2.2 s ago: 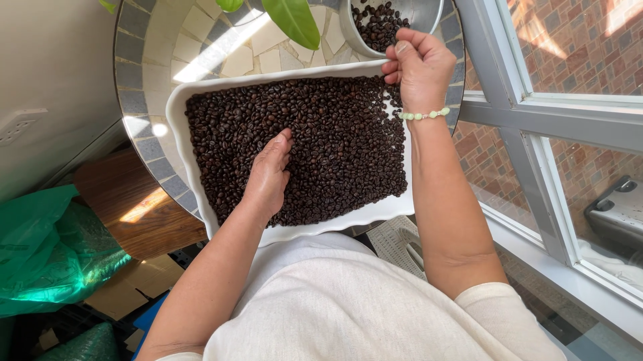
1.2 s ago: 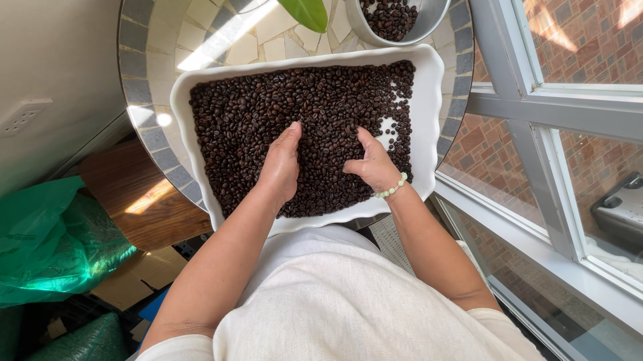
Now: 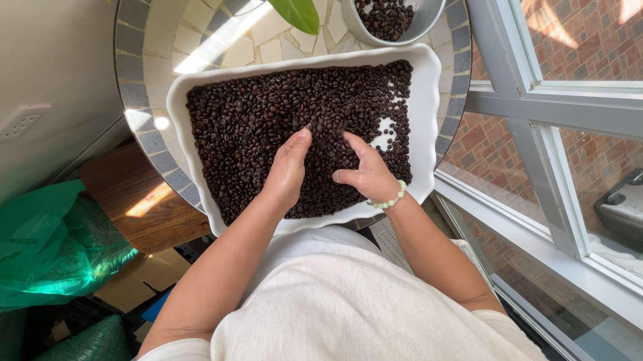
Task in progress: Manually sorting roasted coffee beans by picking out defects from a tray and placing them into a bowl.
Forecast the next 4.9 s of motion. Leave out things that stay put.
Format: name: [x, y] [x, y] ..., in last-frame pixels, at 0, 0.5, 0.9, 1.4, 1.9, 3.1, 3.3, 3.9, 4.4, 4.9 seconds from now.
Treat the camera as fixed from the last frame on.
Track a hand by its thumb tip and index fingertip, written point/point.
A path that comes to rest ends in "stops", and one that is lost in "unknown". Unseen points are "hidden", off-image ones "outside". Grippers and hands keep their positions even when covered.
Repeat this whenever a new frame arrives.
left hand: [307, 130]/[309, 125] [272, 150]/[262, 134] [281, 135]/[278, 134] [285, 127]/[284, 129] [286, 126]/[284, 129] [298, 125]/[298, 124] [330, 134]/[319, 122] [275, 145]/[268, 115] [267, 130]/[269, 122] [279, 113]/[287, 118]
right hand: [337, 174]/[341, 134] [372, 182]/[381, 146] [349, 175]/[363, 138] [343, 180]/[350, 139] [365, 141]/[355, 118] [357, 148]/[347, 118] [365, 151]/[358, 122] [388, 151]/[384, 128] [381, 153]/[376, 136] [378, 154]/[372, 139]

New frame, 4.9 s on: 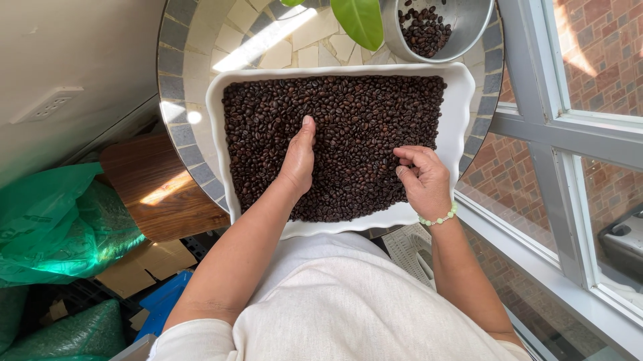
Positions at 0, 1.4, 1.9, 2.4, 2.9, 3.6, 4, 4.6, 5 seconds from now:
left hand: [309, 118]/[313, 122] [327, 111]/[324, 114] [334, 110]/[333, 118] unknown
right hand: [400, 167]/[396, 151] [408, 167]/[408, 151] [384, 166]/[386, 156] [373, 164]/[376, 158] [398, 135]/[397, 136] [395, 124]/[388, 125] [385, 138]/[384, 130] [378, 139]/[378, 135] [377, 135]/[378, 138]

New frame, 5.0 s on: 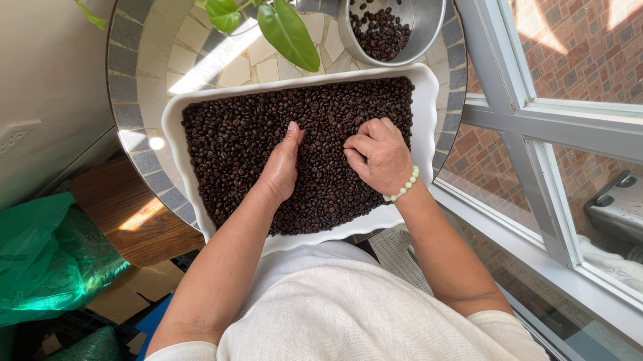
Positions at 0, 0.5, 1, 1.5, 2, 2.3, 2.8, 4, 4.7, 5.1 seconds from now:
left hand: [293, 120]/[304, 128] [290, 125]/[299, 131] [290, 118]/[301, 127] [289, 117]/[298, 128] [311, 142]/[312, 126] [300, 118]/[292, 97] [300, 99]/[308, 101] [294, 189]/[281, 156] [273, 151]/[266, 125] [268, 115]/[289, 117]
right hand: [346, 145]/[348, 147] [403, 45]/[396, 41] [340, 154]/[331, 145] [364, 161]/[352, 161] [376, 147]/[366, 138] [381, 110]/[365, 85] [364, 123]/[337, 96] [366, 180]/[352, 154] [369, 184]/[355, 155] [371, 183]/[355, 152]

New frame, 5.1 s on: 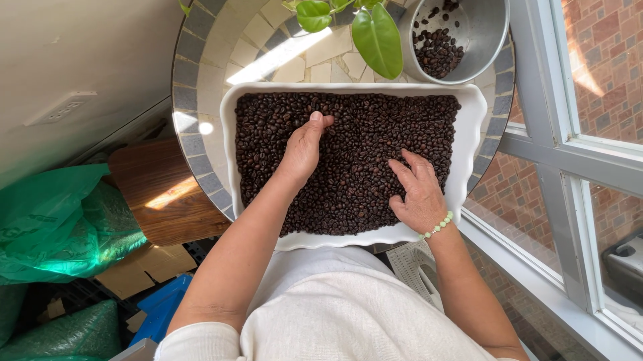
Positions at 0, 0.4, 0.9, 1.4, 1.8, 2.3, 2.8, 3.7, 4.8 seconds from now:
left hand: [317, 113]/[333, 118] [331, 114]/[358, 129] [346, 125]/[370, 134] [345, 160]/[354, 144] [276, 148]/[268, 124] [279, 120]/[283, 115] [280, 142]/[284, 123] [283, 142]/[313, 133] [282, 157]/[290, 150]
right hand: [401, 194]/[390, 161] [396, 180]/[392, 158] [365, 150]/[365, 149] [436, 84]/[429, 78] [383, 118]/[367, 107] [333, 155]/[323, 133] [346, 136]/[322, 123] [338, 178]/[316, 152] [380, 208]/[391, 172]

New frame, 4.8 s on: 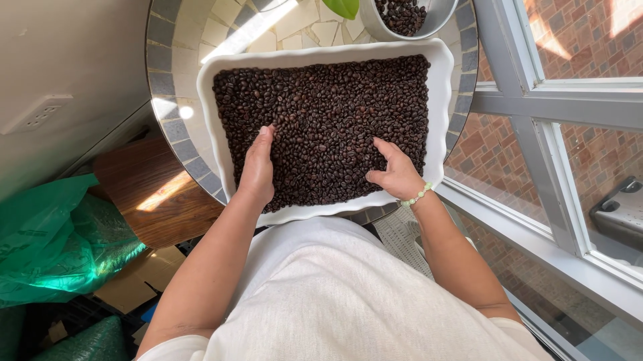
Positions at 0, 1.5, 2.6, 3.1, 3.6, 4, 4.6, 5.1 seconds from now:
left hand: [265, 129]/[272, 126] [272, 156]/[281, 152] [304, 160]/[310, 145] [272, 157]/[271, 156] [278, 126]/[281, 145] [277, 126]/[280, 144] [273, 125]/[276, 147] [273, 120]/[276, 141]
right hand: [367, 175]/[374, 139] [362, 201]/[342, 197] [372, 175]/[356, 142] [352, 190]/[363, 161] [350, 180]/[350, 153] [362, 136]/[364, 123] [368, 131]/[364, 128] [362, 134]/[363, 124]

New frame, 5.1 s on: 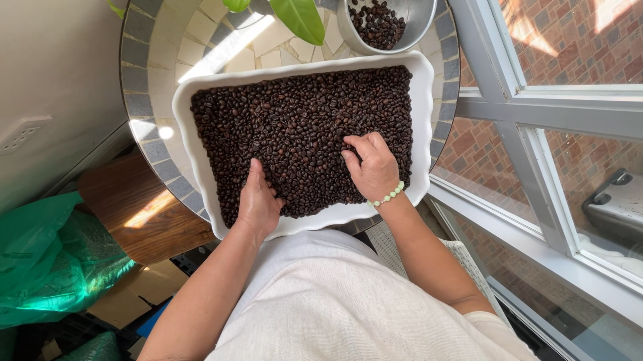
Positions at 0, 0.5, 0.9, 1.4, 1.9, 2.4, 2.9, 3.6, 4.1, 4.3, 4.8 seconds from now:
right hand: [347, 150]/[348, 140] [345, 150]/[346, 144] [378, 80]/[372, 85] [348, 102]/[341, 95] [351, 97]/[350, 100] [359, 106]/[352, 106] [357, 107]/[350, 103] [368, 79]/[362, 91] [337, 110]/[330, 104] [307, 167]/[294, 141] [345, 162]/[338, 162]

